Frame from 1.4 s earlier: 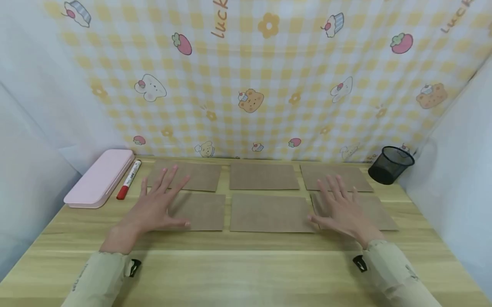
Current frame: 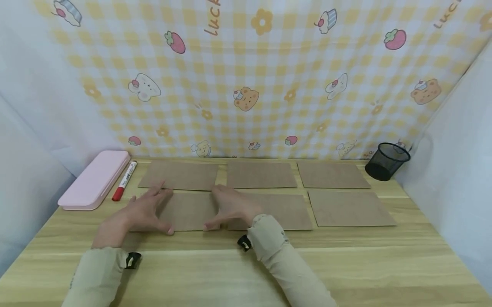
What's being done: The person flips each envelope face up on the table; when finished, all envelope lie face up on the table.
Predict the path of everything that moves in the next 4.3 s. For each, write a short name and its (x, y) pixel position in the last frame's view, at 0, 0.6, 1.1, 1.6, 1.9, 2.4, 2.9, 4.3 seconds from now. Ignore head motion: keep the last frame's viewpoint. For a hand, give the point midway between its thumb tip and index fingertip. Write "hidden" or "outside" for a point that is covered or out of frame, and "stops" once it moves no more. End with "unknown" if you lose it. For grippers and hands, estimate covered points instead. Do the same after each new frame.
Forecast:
brown paper envelope: (178, 211) (178, 211) (179, 205) (178, 202) (178, 201) (177, 198) (177, 194) (174, 214)
left hand: (169, 211) (166, 215) (155, 216) (145, 199) (136, 197) (134, 199) (131, 195) (141, 212)
right hand: (204, 207) (204, 220) (204, 214) (208, 198) (204, 189) (197, 196) (198, 192) (200, 216)

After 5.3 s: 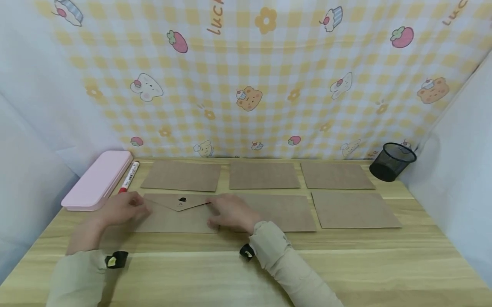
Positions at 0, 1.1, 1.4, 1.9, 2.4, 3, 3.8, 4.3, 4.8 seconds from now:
brown paper envelope: (183, 177) (183, 177) (181, 175) (182, 171) (181, 167) (180, 162) (180, 161) (178, 155) (178, 157)
left hand: (140, 209) (165, 177) (164, 176) (165, 176) (150, 167) (142, 163) (148, 164) (143, 150) (144, 151)
right hand: (204, 211) (202, 181) (201, 179) (201, 180) (207, 167) (208, 160) (207, 161) (207, 151) (210, 151)

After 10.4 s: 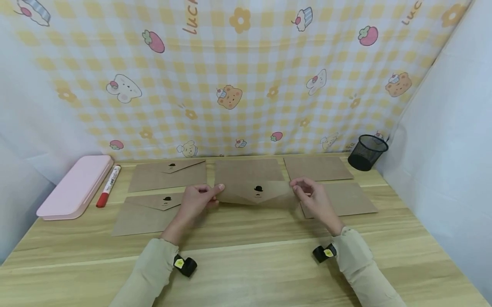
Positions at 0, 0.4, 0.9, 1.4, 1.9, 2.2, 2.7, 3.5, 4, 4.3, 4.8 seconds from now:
brown paper envelope: (258, 194) (261, 207) (258, 212) stops
left hand: (216, 194) (222, 206) (221, 214) (220, 215) (219, 200) (223, 180) (225, 185) (220, 171) (217, 172) stops
right hand: (291, 187) (290, 189) (279, 204) (280, 203) (272, 192) (263, 175) (264, 183) (270, 172) (275, 167) (275, 166) (271, 161)

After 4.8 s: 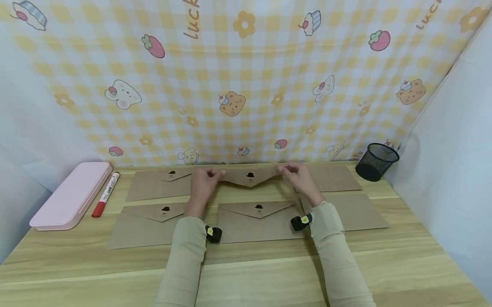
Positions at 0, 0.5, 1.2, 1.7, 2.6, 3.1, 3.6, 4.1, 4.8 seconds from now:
brown paper envelope: (251, 177) (249, 175) (250, 166) (251, 167) (250, 172) (252, 172) (249, 178) stops
left hand: (218, 176) (218, 177) (223, 166) (223, 167) (221, 173) (224, 179) (225, 183) stops
right hand: (275, 169) (272, 171) (273, 160) (275, 161) (274, 171) (274, 177) (272, 184) stops

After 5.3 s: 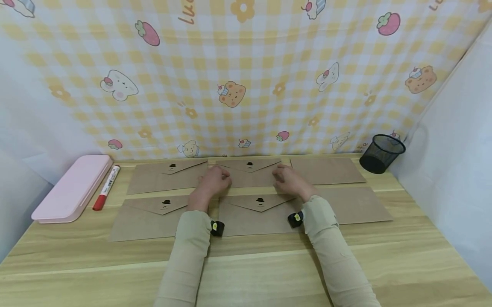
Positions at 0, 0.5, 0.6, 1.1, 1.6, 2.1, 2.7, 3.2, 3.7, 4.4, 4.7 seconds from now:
left hand: (226, 177) (227, 177) (227, 177) (227, 177) (227, 176) (228, 174) (240, 174) (269, 186) (297, 207) (327, 219) (324, 220)
right hand: (272, 178) (271, 178) (270, 177) (269, 178) (269, 177) (269, 175) (279, 178) (320, 192) (349, 205) (357, 217) (360, 216)

